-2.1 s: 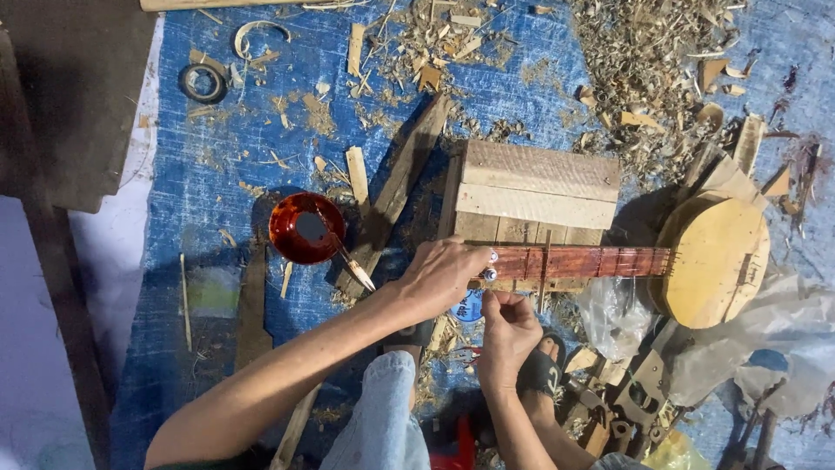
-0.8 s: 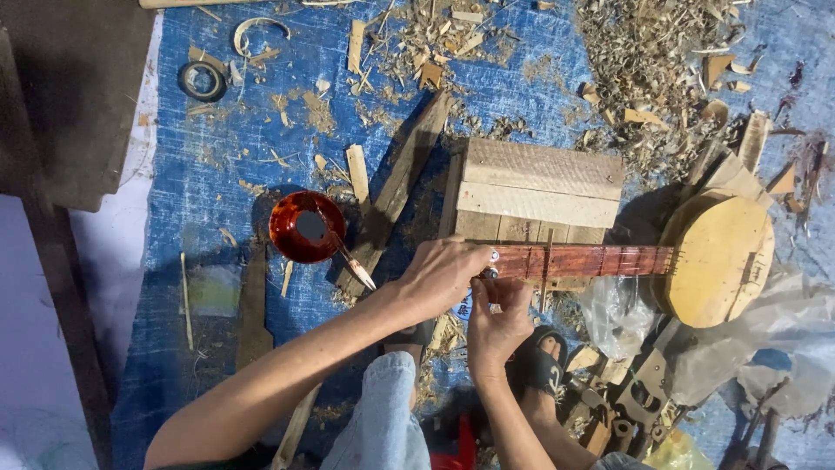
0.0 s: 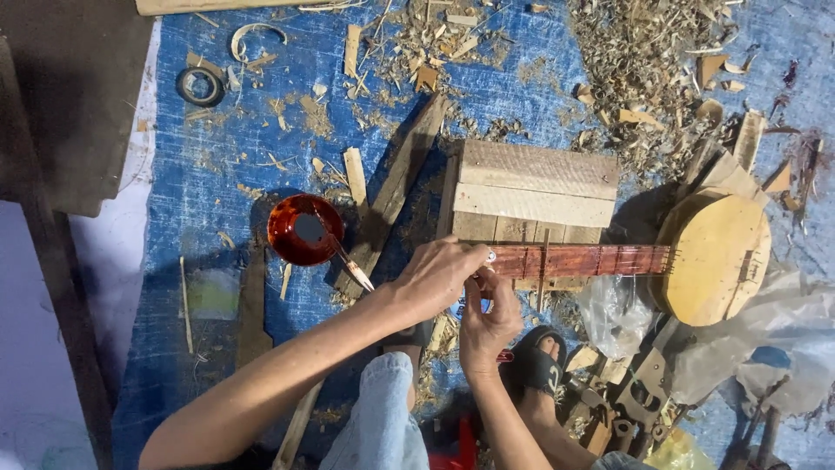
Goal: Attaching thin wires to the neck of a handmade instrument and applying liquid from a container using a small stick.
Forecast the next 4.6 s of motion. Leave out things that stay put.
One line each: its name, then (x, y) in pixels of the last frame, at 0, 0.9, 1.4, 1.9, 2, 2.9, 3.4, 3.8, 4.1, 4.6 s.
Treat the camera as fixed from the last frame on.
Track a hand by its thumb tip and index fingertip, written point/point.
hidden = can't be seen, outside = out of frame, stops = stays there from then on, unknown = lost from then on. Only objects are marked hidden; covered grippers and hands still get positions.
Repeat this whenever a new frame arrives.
thin wire string: (478, 277) (488, 312) (478, 273) (478, 270) (478, 270) (479, 275) hidden hidden hidden hidden
left hand: (462, 260)/(479, 269) (460, 256)/(471, 261) (464, 259)/(476, 264) (464, 259)/(470, 266) (464, 259)/(470, 265) (462, 257)/(472, 263) (448, 256)/(466, 252) (454, 260)/(467, 251) (451, 262)/(465, 258) (456, 265)/(468, 262)
right hand: (468, 273)/(478, 269) (490, 312)/(499, 311) (470, 273)/(467, 277) (474, 273)/(465, 282) (474, 272)/(467, 278) (475, 277)/(474, 276) (431, 368)/(436, 347) (388, 376)/(380, 354) (356, 385)/(358, 372) (352, 373)/(351, 366)

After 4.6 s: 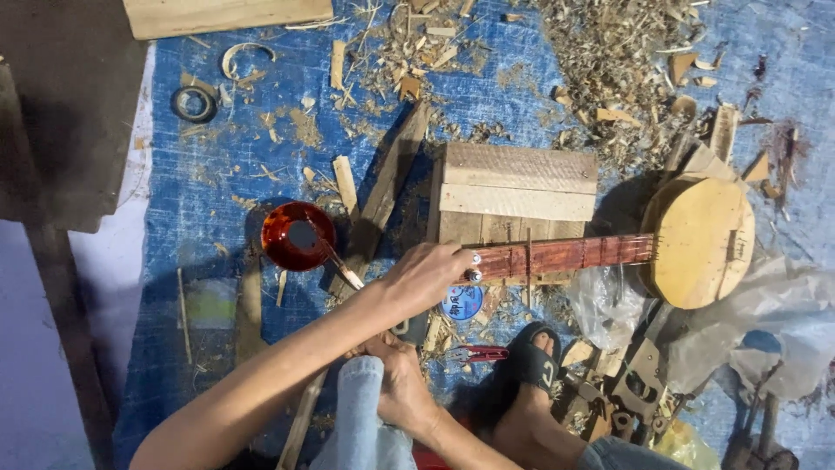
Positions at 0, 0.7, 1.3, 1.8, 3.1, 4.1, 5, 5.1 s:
handmade wooden string instrument: (622, 251) (638, 261) (647, 252) (641, 253) (619, 233) stops
thin wire string: hidden hidden hidden hidden (462, 250) (445, 247) stops
left hand: (448, 265)/(459, 262) (420, 266)/(419, 276) (425, 238)/(427, 243) (430, 239)/(429, 243) (445, 262)/(447, 258) stops
right hand: (349, 372)/(348, 366) (366, 375)/(359, 369) (376, 367)/(368, 361) (372, 373)/(363, 364) (485, 251)/(485, 254) (456, 231)/(461, 233) (466, 250)/(467, 240) (462, 250)/(467, 239)

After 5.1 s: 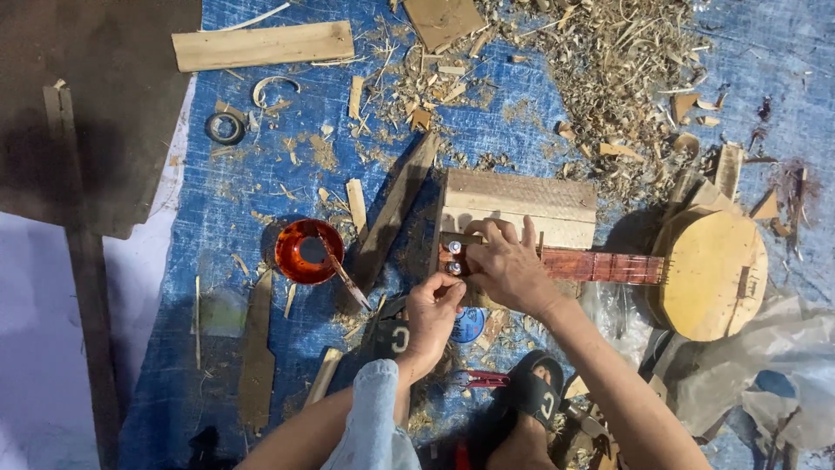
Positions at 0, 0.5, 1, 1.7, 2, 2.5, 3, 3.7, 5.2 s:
thin wire string: (465, 278) (461, 275) (463, 277) (448, 275) (450, 271) (498, 268) (509, 272) (501, 273) (477, 305)
left hand: (464, 288)/(468, 288) (460, 284)/(464, 285) (465, 286)/(465, 283) (440, 284)/(430, 283) (428, 282)/(429, 281) (486, 273)/(485, 263) (471, 277)/(474, 269) (470, 282)/(467, 279) (462, 269)/(470, 262)
right hand: (477, 279)/(482, 269) (473, 262)/(481, 259) (422, 339)/(431, 342) (392, 280)/(397, 291) (408, 254)/(403, 267) (547, 227)/(539, 244) (567, 234)/(559, 243) (518, 272)/(519, 262) (470, 342)/(468, 338)

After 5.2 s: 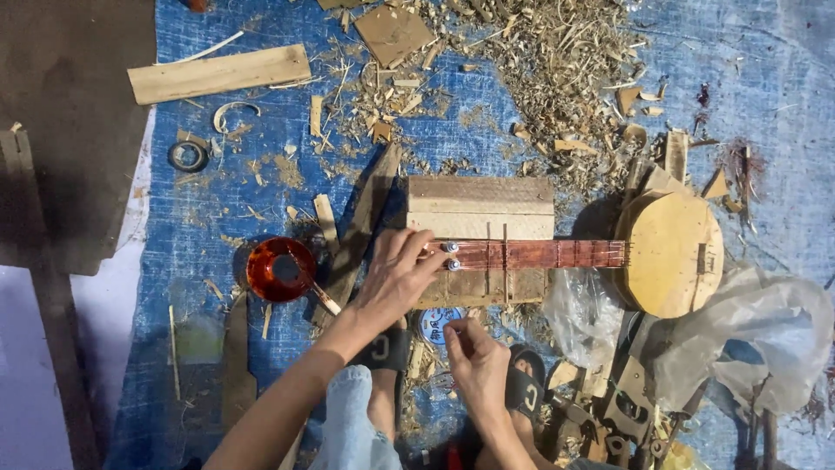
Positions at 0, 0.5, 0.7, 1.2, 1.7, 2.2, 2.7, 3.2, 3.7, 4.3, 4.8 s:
thin wire string: (450, 298) (435, 286) (435, 286) (437, 271) (443, 268) (435, 268) stops
left hand: (433, 265)/(439, 257) (436, 277)/(440, 281) (437, 277)/(440, 278) stops
right hand: (447, 334)/(445, 331) (436, 345)/(427, 334) (432, 350)/(420, 340) (519, 353)/(507, 326) (469, 273)/(468, 262) (447, 251)/(447, 253) (450, 252)/(455, 258) (448, 253)/(453, 255) (453, 266)/(451, 257) (445, 268)/(453, 258) (443, 269)/(445, 259)

